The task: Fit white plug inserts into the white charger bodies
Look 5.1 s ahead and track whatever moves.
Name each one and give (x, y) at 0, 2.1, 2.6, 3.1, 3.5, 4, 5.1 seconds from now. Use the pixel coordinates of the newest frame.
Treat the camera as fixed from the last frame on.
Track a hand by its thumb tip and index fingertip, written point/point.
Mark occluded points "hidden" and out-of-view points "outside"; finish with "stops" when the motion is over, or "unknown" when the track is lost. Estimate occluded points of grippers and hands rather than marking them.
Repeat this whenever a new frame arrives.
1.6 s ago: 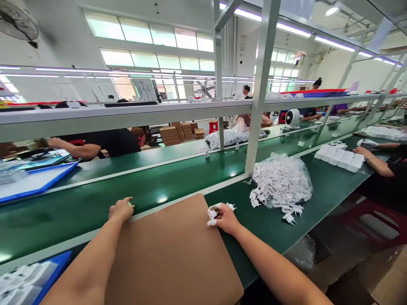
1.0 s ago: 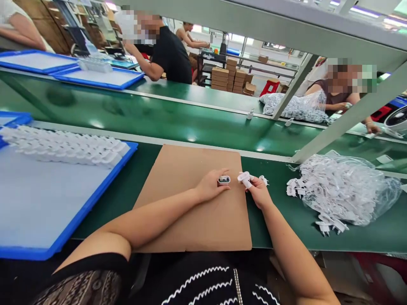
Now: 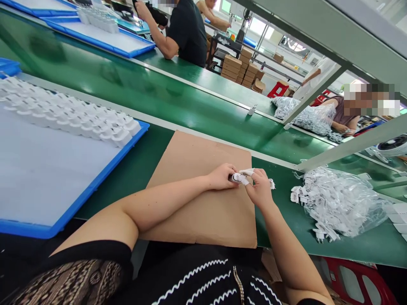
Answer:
white charger body: (375, 181) (375, 181) (375, 181) (375, 181) (375, 181) (272, 148) (242, 172)
white plug insert: (272, 184) (261, 180) (261, 180) (261, 181) (264, 180) (265, 178) (250, 174)
right hand: (243, 177)/(238, 173) (260, 179)/(261, 174) (261, 180)/(261, 172) (261, 178)/(262, 172) (260, 178)/(259, 174) (264, 177)/(263, 172) (250, 173)/(246, 167)

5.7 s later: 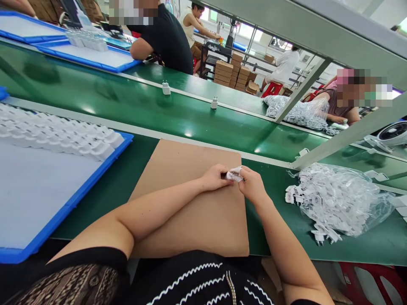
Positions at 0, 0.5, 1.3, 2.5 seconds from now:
white charger body: (229, 175) (231, 178) (237, 181) (230, 176)

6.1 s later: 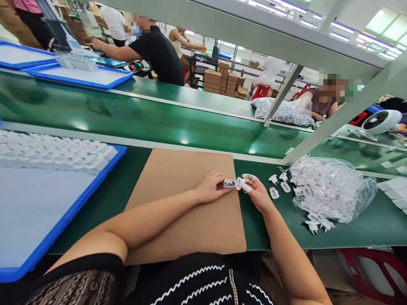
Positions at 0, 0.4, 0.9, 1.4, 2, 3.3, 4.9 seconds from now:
white charger body: (230, 183) (230, 182) (227, 182) (227, 182) (228, 183) (221, 180) hidden
white plug insert: (242, 184) (238, 176) (232, 181) (232, 181) (232, 182) (226, 183) hidden
left hand: (230, 191)/(229, 183) (230, 190)/(229, 184) (230, 190)/(229, 185) (230, 189)/(230, 185) (230, 189)/(231, 184) (216, 175)/(226, 178) unknown
right hand: (242, 184)/(243, 175) (234, 173)/(234, 170) (232, 181)/(227, 178) (237, 184)/(229, 183) (238, 186)/(229, 182) (225, 184)/(226, 175) (222, 180)/(223, 174)

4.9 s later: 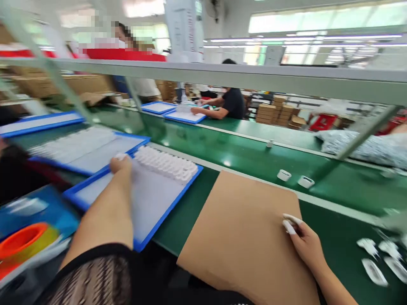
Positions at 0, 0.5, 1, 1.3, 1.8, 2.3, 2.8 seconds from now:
white charger body: (284, 175) (284, 175) (284, 175) (267, 171) (272, 187) (279, 218) (276, 216)
white plug insert: (374, 272) (367, 249) (319, 224) (300, 222) (306, 220) (290, 219) (282, 218)
right hand: (285, 224)/(284, 216) (337, 247)/(337, 237) (311, 219)/(310, 217) (299, 211)/(290, 211) (300, 216)/(297, 210) (287, 217)/(285, 211) (282, 216)/(279, 216)

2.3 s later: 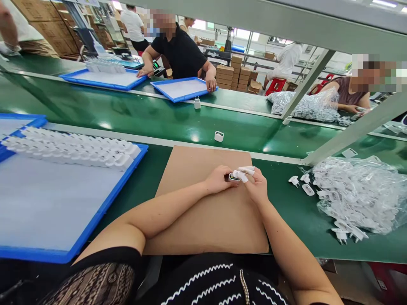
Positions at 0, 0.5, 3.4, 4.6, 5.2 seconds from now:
white charger body: (219, 136) (219, 136) (162, 130) (249, 185) (247, 185)
white plug insert: (294, 180) (294, 180) (270, 176) (265, 182) (260, 182)
left hand: (237, 184)/(234, 179) (238, 185)/(235, 181) (164, 134)/(162, 131) (250, 192)/(246, 187) (252, 198)/(241, 185)
right hand: (240, 174)/(238, 170) (237, 175)/(235, 175) (273, 179)/(270, 178) (262, 181)/(263, 177) (259, 179)/(258, 176)

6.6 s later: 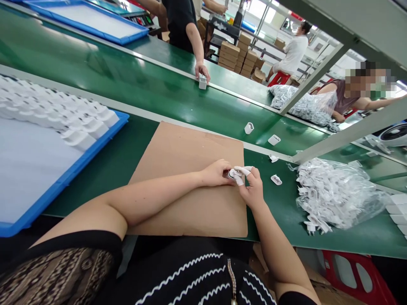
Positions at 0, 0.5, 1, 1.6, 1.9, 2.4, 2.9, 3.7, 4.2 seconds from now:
white charger body: (231, 175) (231, 174) (233, 174) (233, 175) (234, 176) (233, 174) (234, 174) (235, 174) (53, 128)
white plug insert: (237, 175) (236, 175) (237, 173) (237, 174) (237, 175) (237, 174) (237, 173) (238, 172) (54, 122)
left hand: (238, 183)/(232, 179) (236, 183)/(229, 179) (236, 184)/(231, 179) (237, 184)/(232, 179) (237, 184)/(231, 179) (236, 185)/(231, 179) (236, 183)/(233, 179) (236, 183)/(233, 178) (80, 131)/(65, 121)
right hand: (239, 175)/(236, 167) (238, 175)/(233, 169) (241, 178)/(233, 174) (238, 177)/(231, 171) (241, 178)/(235, 177) (240, 179)/(234, 176) (240, 176)/(233, 170) (237, 177)/(235, 166) (268, 175)/(265, 169)

